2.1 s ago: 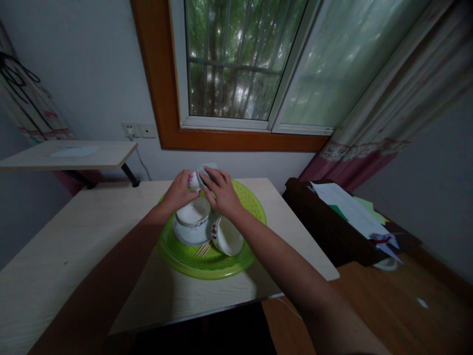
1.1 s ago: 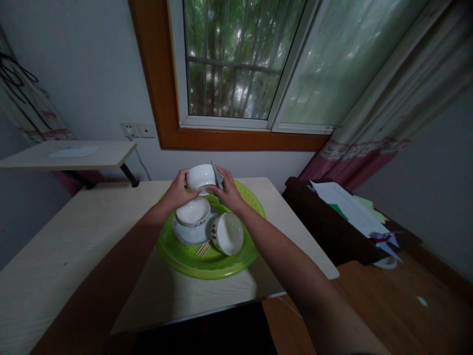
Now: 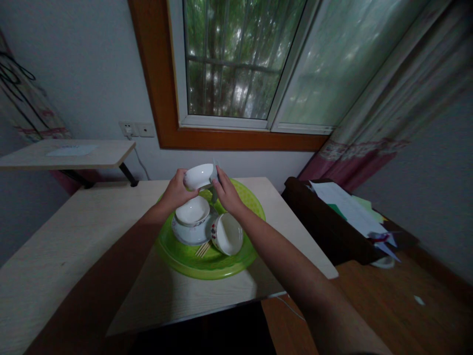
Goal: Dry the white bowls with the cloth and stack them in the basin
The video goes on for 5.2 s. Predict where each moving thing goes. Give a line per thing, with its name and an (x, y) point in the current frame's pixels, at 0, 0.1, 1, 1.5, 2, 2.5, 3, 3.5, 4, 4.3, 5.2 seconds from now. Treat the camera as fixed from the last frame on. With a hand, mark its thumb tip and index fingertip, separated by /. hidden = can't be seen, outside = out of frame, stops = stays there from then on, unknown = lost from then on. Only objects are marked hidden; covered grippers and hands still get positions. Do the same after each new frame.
gray-blue cloth: (215, 183) (216, 184) (211, 177) (208, 173) (216, 173) (201, 177) (216, 175) (208, 172) (217, 180) (219, 179) (207, 173)
left hand: (198, 191)/(190, 175) (198, 191)/(190, 176) (194, 182)/(181, 171) (198, 191)/(190, 176) (199, 192)/(192, 178) (196, 186)/(185, 172) (197, 188)/(186, 174) (195, 186)/(185, 172) (194, 185)/(184, 173) (197, 189)/(188, 173) (198, 192)/(192, 178)
right hand: (213, 181)/(214, 165) (215, 180)/(215, 166) (208, 187)/(212, 167) (198, 196)/(192, 176) (211, 183)/(214, 163) (202, 192)/(199, 170) (208, 186)/(216, 163) (198, 197)/(191, 178) (206, 186)/(216, 163) (207, 186)/(217, 163) (206, 186)/(206, 165)

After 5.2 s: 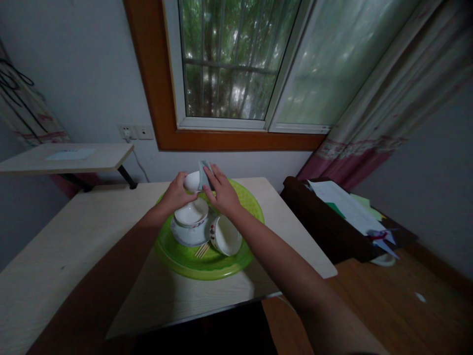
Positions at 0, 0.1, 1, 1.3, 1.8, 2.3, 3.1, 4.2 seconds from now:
white bowl with fruit print: (196, 181) (198, 181) (199, 184) (201, 186) (203, 189) (203, 190) (204, 192) (202, 183)
gray-blue cloth: (205, 175) (212, 175) (213, 178) (216, 183) (214, 184) (216, 183) (214, 184) (221, 189)
left hand: (197, 194)/(190, 179) (196, 194)/(189, 179) (196, 195)/(192, 182) (196, 197)/(193, 185) (197, 199)/(197, 188) (197, 200)/(198, 188) (198, 202)/(200, 189) (198, 196)/(191, 181)
right hand: (204, 188)/(204, 167) (209, 183)/(211, 164) (213, 180)/(211, 168) (214, 180)/(212, 178) (213, 180)/(216, 189) (213, 180)/(217, 190) (211, 182)/(215, 191) (225, 172)/(221, 176)

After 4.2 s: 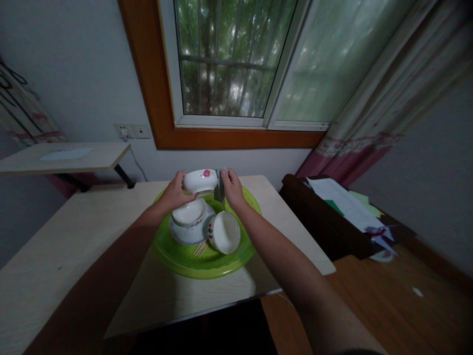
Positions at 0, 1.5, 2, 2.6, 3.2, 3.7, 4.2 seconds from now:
white bowl with fruit print: (200, 181) (193, 174) (196, 178) (193, 176) (198, 175) (196, 177) (192, 179)
gray-blue cloth: (220, 187) (197, 180) (214, 180) (203, 173) (219, 181) (214, 180) (199, 179)
right hand: (224, 170)/(220, 175) (196, 197)/(187, 179) (211, 179)/(210, 165) (203, 186)/(201, 166) (203, 183)/(205, 165) (205, 183)/(211, 164) (200, 188)/(194, 175)

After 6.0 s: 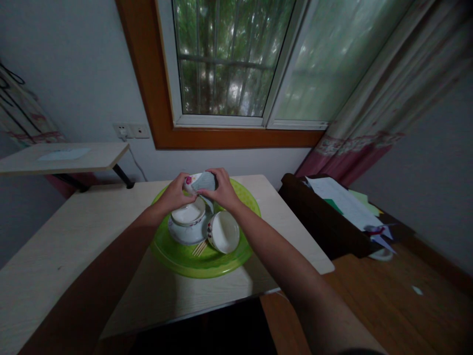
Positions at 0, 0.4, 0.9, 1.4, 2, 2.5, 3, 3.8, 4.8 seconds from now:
gray-blue cloth: (205, 184) (211, 193) (213, 194) (212, 195) (213, 196) (213, 192) (213, 180) (203, 173) (208, 178)
left hand: (196, 196)/(191, 180) (196, 197)/(193, 181) (197, 196)/(190, 181) (193, 189)/(184, 175) (194, 186)/(187, 174) (191, 183)/(185, 176) (194, 185)/(187, 172) (193, 185)/(183, 171) (192, 187)/(181, 168)
right hand: (198, 192)/(206, 173) (207, 179)/(208, 177) (218, 172)/(215, 171) (211, 177)/(209, 175) (213, 174)/(208, 174) (208, 181)/(214, 168) (206, 184)/(211, 167) (203, 184)/(203, 166) (208, 182)/(205, 166)

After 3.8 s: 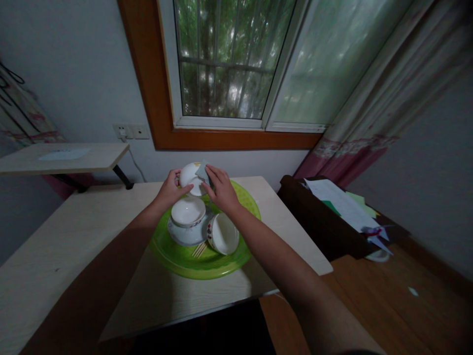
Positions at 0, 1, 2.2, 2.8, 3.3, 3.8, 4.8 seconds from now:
gray-blue cloth: (203, 175) (208, 179) (211, 184) (215, 193) (214, 187) (208, 175) (202, 181)
left hand: (193, 186)/(183, 172) (192, 188)/(181, 169) (193, 191)/(183, 171) (193, 191)/(182, 171) (192, 188)/(181, 171) (195, 193)/(190, 174) (193, 196)/(195, 178)
right hand: (203, 185)/(203, 168) (207, 183)/(205, 167) (208, 183)/(207, 166) (211, 179)/(209, 168) (204, 186)/(209, 171) (208, 183)/(206, 168) (202, 187)/(198, 174)

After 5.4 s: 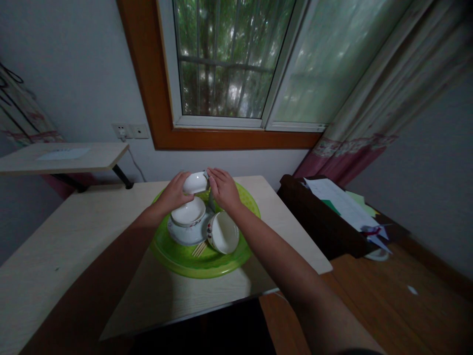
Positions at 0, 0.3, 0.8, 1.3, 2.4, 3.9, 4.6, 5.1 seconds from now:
gray-blue cloth: (209, 184) (198, 181) (210, 185) (211, 192) (204, 171) (196, 172) (209, 183) (196, 173)
left hand: (192, 195)/(193, 176) (193, 195)/(195, 177) (193, 194)/(193, 176) (192, 188)/(184, 169) (193, 191)/(186, 176) (194, 194)/(187, 178) (192, 189)/(182, 175) (194, 194)/(187, 178)
right hand: (210, 179)/(204, 170) (203, 185)/(195, 175) (210, 178)/(202, 170) (205, 182)/(208, 167) (202, 188)/(201, 167) (195, 193)/(190, 173) (207, 182)/(207, 167) (197, 193)/(191, 175)

